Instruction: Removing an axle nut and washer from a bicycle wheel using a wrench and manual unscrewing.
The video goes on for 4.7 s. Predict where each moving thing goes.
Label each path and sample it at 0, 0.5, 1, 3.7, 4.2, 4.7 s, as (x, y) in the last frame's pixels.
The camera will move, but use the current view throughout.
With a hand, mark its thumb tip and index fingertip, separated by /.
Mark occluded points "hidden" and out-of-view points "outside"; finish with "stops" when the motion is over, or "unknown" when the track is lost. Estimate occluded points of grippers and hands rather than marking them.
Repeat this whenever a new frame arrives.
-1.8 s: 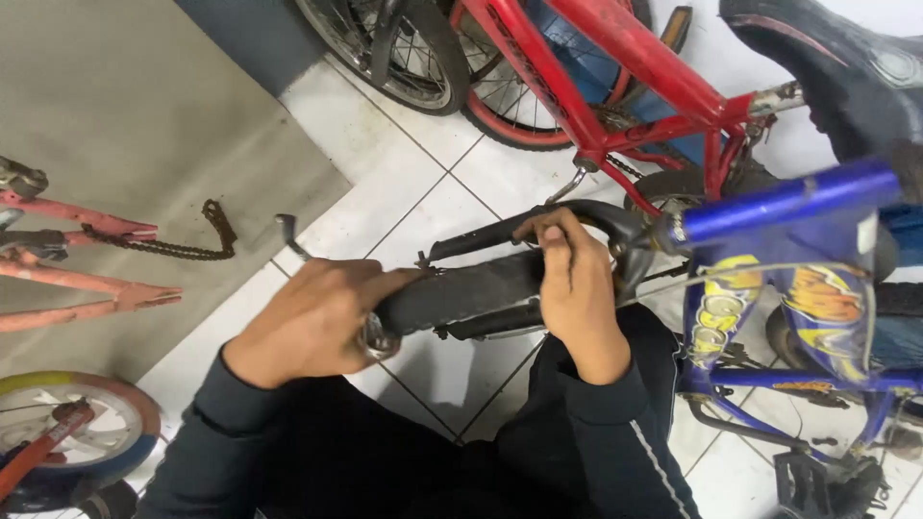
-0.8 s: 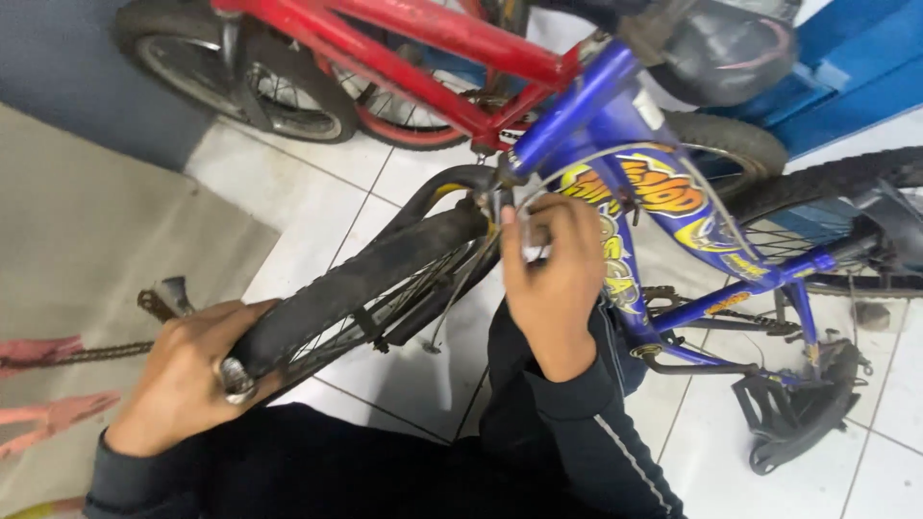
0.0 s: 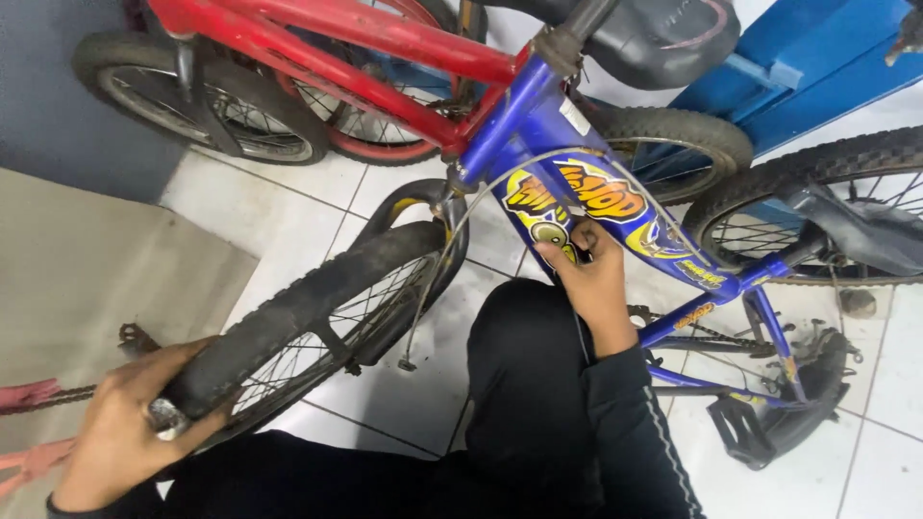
blue bicycle with black front wheel: (502, 213) (498, 216) (479, 253) (470, 251) (437, 300) (377, 322)
offset ring wrench: (150, 382) (152, 393) (125, 401) (138, 393) (177, 458) (88, 508)
left hand: (228, 410)/(214, 346) (238, 414)/(203, 351) (249, 394)/(204, 353) (133, 418)/(170, 363) (262, 378)/(158, 375) (177, 427)/(146, 383)
right hand: (540, 241)/(581, 254) (530, 251)/(567, 258) (425, 273)/(470, 262) (424, 348)/(417, 332) (377, 422)/(394, 404) (238, 437)/(233, 415)

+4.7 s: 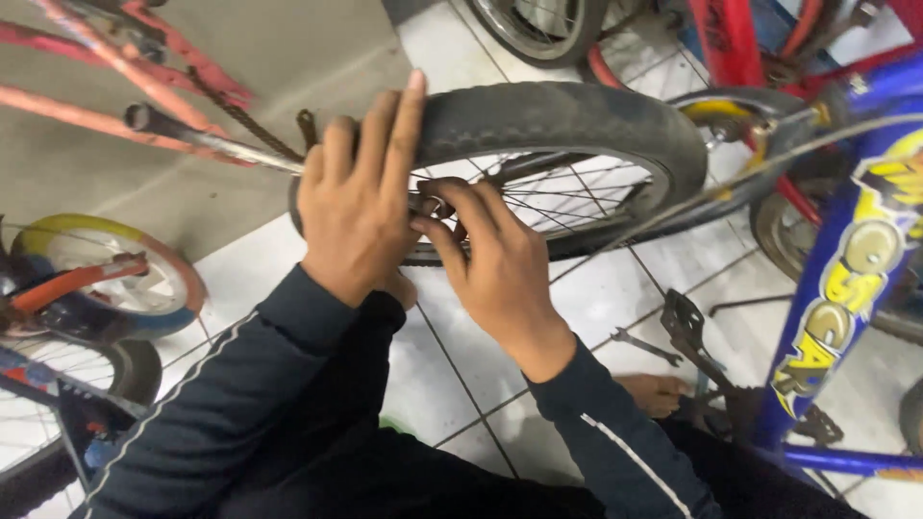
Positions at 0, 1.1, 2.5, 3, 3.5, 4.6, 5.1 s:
blue bicycle with black front wheel: (692, 180) (656, 229) (636, 218) (623, 214) (633, 217) (651, 216) (641, 217)
offset ring wrench: (281, 163) (473, 313) (508, 310) (497, 314) (519, 292) (498, 307) (515, 290)
left hand: (396, 152)/(412, 79) (484, 210)/(410, 105) (458, 172)/(402, 121) (458, 174)/(402, 121) (455, 173)/(399, 121) (458, 173)/(419, 102) (454, 173)/(414, 107)
right hand: (425, 215)/(434, 191) (501, 284)/(491, 288) (514, 275)/(510, 280) (499, 266)/(519, 310) (491, 265)/(494, 279) (503, 262)/(511, 307) (490, 268)/(491, 276)

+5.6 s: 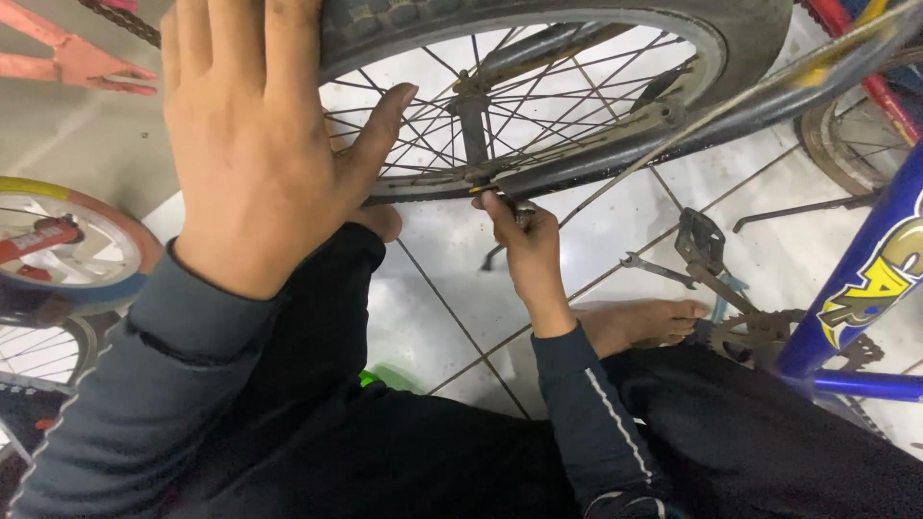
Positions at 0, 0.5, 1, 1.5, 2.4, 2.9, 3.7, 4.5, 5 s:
blue bicycle with black front wheel: (671, 123) (686, 123) (687, 124) (672, 120) (687, 126) (685, 117) (702, 122) (684, 128) (691, 130)
offset ring wrench: (505, 241) (493, 259) (509, 229) (516, 234) (516, 232) (476, 255) (512, 251) stops
left hand: (408, 74)/outside (403, 65)/outside (397, 62)/outside (402, 68)/outside (394, 70)/outside (400, 65)/outside (379, 86)/outside (387, 74)/outside (392, 84)/outside
right hand: (486, 198)/(524, 243) (495, 197)/(516, 245) (486, 204)/(469, 219) (488, 196)/(470, 207) (479, 206)/(481, 213) (496, 195)/(461, 205) (493, 195)/(466, 212) (486, 199)/(461, 210) (497, 198)/(469, 208)

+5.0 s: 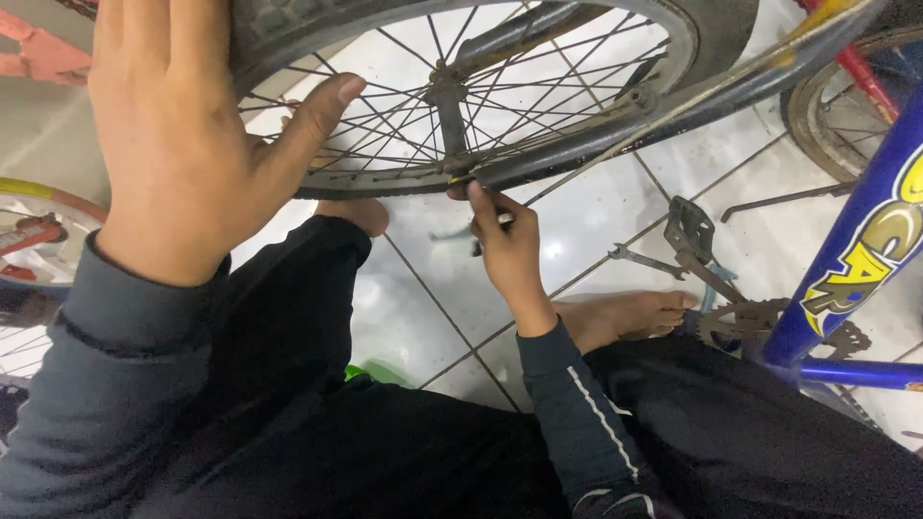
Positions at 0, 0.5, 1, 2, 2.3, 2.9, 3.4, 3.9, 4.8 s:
offset ring wrench: (490, 235) (490, 226) (473, 244) (494, 229) (451, 259) (460, 253) (499, 226) (527, 224) (531, 224)
right hand: (475, 188)/(448, 200) (455, 200)/(465, 204) (464, 192)/(441, 205) (461, 199)/(463, 206) (472, 187)/(471, 207) (475, 187)/(471, 213) (463, 193)/(445, 212) (456, 197)/(459, 211) (459, 198)/(460, 197)

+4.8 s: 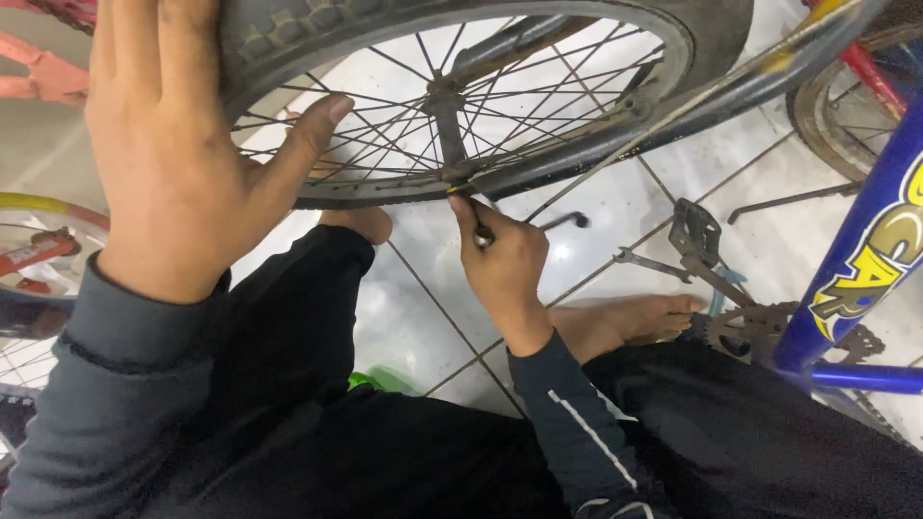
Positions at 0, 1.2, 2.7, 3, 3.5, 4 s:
offset ring wrench: (531, 229) (447, 276) (369, 244) (376, 247) (409, 233) (421, 233)
left hand: (345, 86)/outside (454, 300)/(434, 258) (398, 240)/(386, 252) (399, 239)/(386, 251) (405, 236)/(405, 234) (421, 241)/(423, 233)
right hand: (457, 205)/(459, 204) (493, 219)/(455, 212) (475, 215)/(465, 207) (474, 211)/(461, 208) (466, 209)/(459, 204) (463, 209)/(460, 204)

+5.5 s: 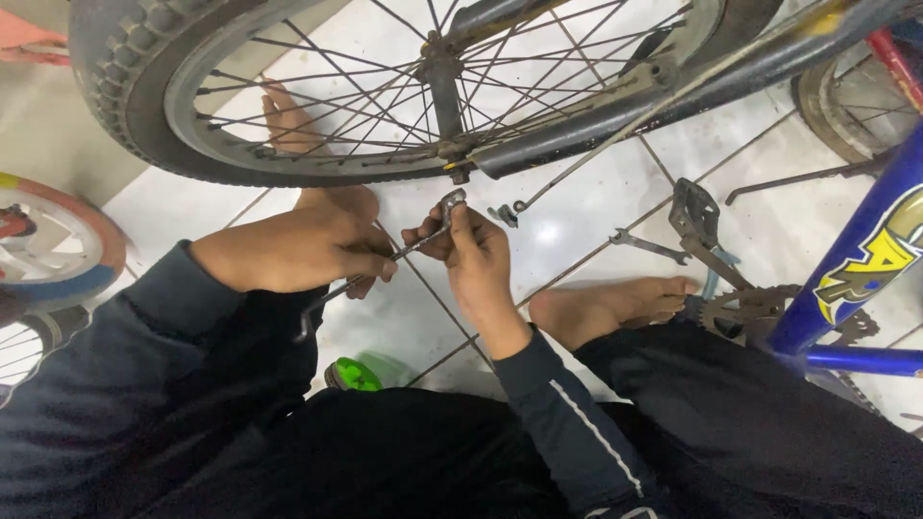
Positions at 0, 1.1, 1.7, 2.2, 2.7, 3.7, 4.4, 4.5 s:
offset ring wrench: (384, 262) (378, 215) (425, 218) (444, 211) (417, 236) (369, 235) (372, 229) (368, 225)
left hand: (400, 265)/(390, 268) (366, 221)/(376, 232) (411, 231)/(426, 222) (436, 226)/(436, 235) (411, 239)/(407, 242) (352, 250)/(341, 246) (383, 246)/(368, 234) (367, 227)/(350, 229)
right hand: (459, 205)/(429, 218) (464, 188)/(456, 194) (455, 184)/(450, 184) (457, 194)/(452, 186) (502, 185)/(466, 194) (461, 191)/(433, 200) (465, 191)/(460, 191) (464, 190)/(459, 190)

